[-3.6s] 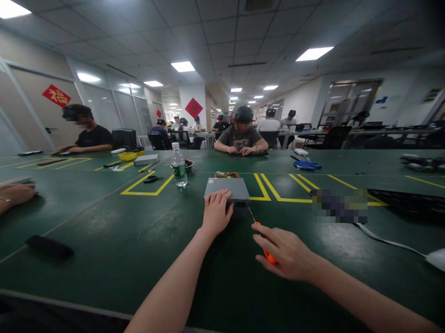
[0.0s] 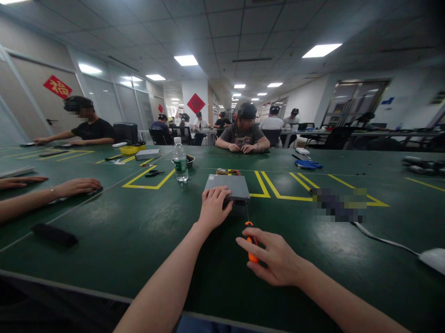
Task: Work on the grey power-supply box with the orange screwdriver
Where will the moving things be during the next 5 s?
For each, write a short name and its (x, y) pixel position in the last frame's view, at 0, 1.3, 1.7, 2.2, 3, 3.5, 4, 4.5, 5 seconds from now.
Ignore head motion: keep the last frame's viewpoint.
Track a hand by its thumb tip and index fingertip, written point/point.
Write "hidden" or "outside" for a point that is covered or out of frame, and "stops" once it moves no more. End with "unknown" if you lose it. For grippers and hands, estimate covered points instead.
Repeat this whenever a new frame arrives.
orange and black screwdriver: (251, 240) (249, 241) (247, 240) (246, 241) (239, 240) (236, 240) (234, 241) (236, 239) (237, 239)
right hand: (250, 265)/(240, 243) (244, 266)/(248, 253) (243, 269)/(243, 252) (241, 269)/(241, 251) (238, 266)/(235, 248) (237, 267)/(228, 249) (236, 270)/(225, 251) (234, 266)/(228, 244) (232, 271)/(232, 247)

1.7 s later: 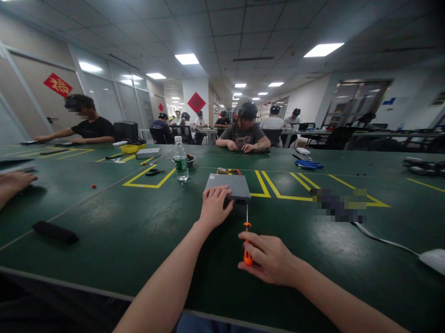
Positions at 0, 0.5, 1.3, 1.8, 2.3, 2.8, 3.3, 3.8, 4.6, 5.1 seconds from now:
orange and black screwdriver: (248, 240) (247, 240) (240, 239) (237, 239) (235, 240) (237, 238) (238, 238) (236, 238) (234, 239) (238, 240)
right hand: (244, 268)/(244, 252) (242, 268)/(241, 250) (239, 265)/(236, 247) (238, 266)/(229, 248) (236, 269)/(226, 250) (235, 266)/(228, 244) (232, 271)/(233, 246) (232, 271)/(236, 251) (232, 267)/(229, 249) (237, 251)/(233, 245)

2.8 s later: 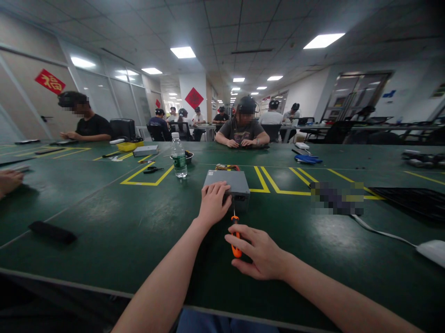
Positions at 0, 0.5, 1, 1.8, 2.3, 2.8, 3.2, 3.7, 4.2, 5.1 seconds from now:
orange and black screwdriver: (236, 234) (237, 234) (235, 234) (233, 235) (237, 235) (245, 235) (260, 235) (256, 233) (260, 234) (252, 234)
right hand: (234, 261)/(227, 240) (231, 266)/(232, 242) (231, 266)/(235, 246) (231, 262)/(228, 245) (236, 247)/(232, 241) (241, 236)/(239, 237) (255, 235)/(254, 239) (250, 235)/(249, 233) (252, 241)/(257, 240) (247, 251)/(246, 231)

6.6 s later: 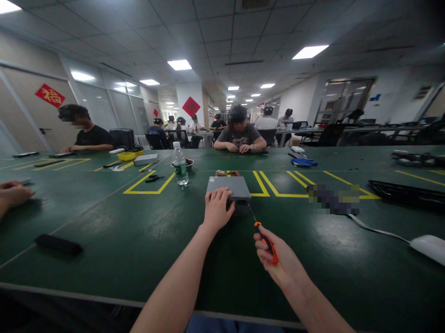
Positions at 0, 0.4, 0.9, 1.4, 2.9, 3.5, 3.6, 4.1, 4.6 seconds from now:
orange and black screwdriver: (263, 237) (261, 238) (263, 237) (260, 236) (247, 238) (246, 237) stops
right hand: (260, 228)/(260, 232) (257, 227)/(258, 230) (259, 228)/(259, 228) (258, 228)/(255, 227) (240, 225)/(243, 232) (244, 223)/(239, 229) (245, 225)/(237, 229) (240, 224)/(234, 229) (240, 224)/(235, 228)

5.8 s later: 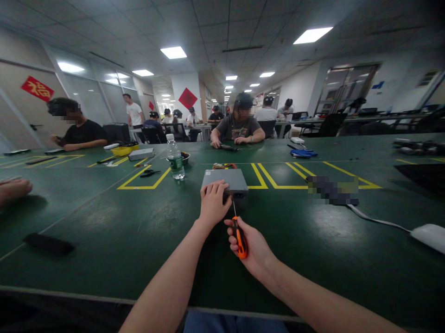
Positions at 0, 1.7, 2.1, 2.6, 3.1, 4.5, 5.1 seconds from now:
orange and black screwdriver: (238, 233) hidden (267, 191) (268, 202) (273, 218) (258, 226) (256, 230)

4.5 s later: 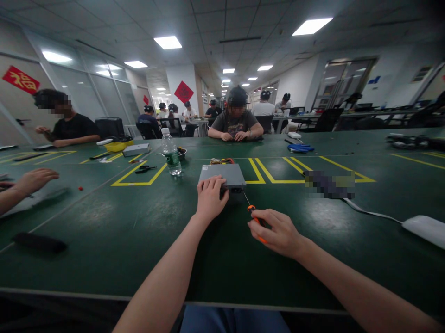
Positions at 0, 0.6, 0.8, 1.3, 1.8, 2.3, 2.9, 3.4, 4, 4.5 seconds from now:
right hand: (255, 228)/(246, 229) (253, 243)/(248, 233) (255, 244)/(250, 230) (253, 250)/(244, 234) (251, 251)/(247, 235) (250, 252)/(247, 236) (255, 234)/(247, 233) (254, 235)/(250, 230) (257, 225)/(257, 223) (259, 224)/(258, 220)

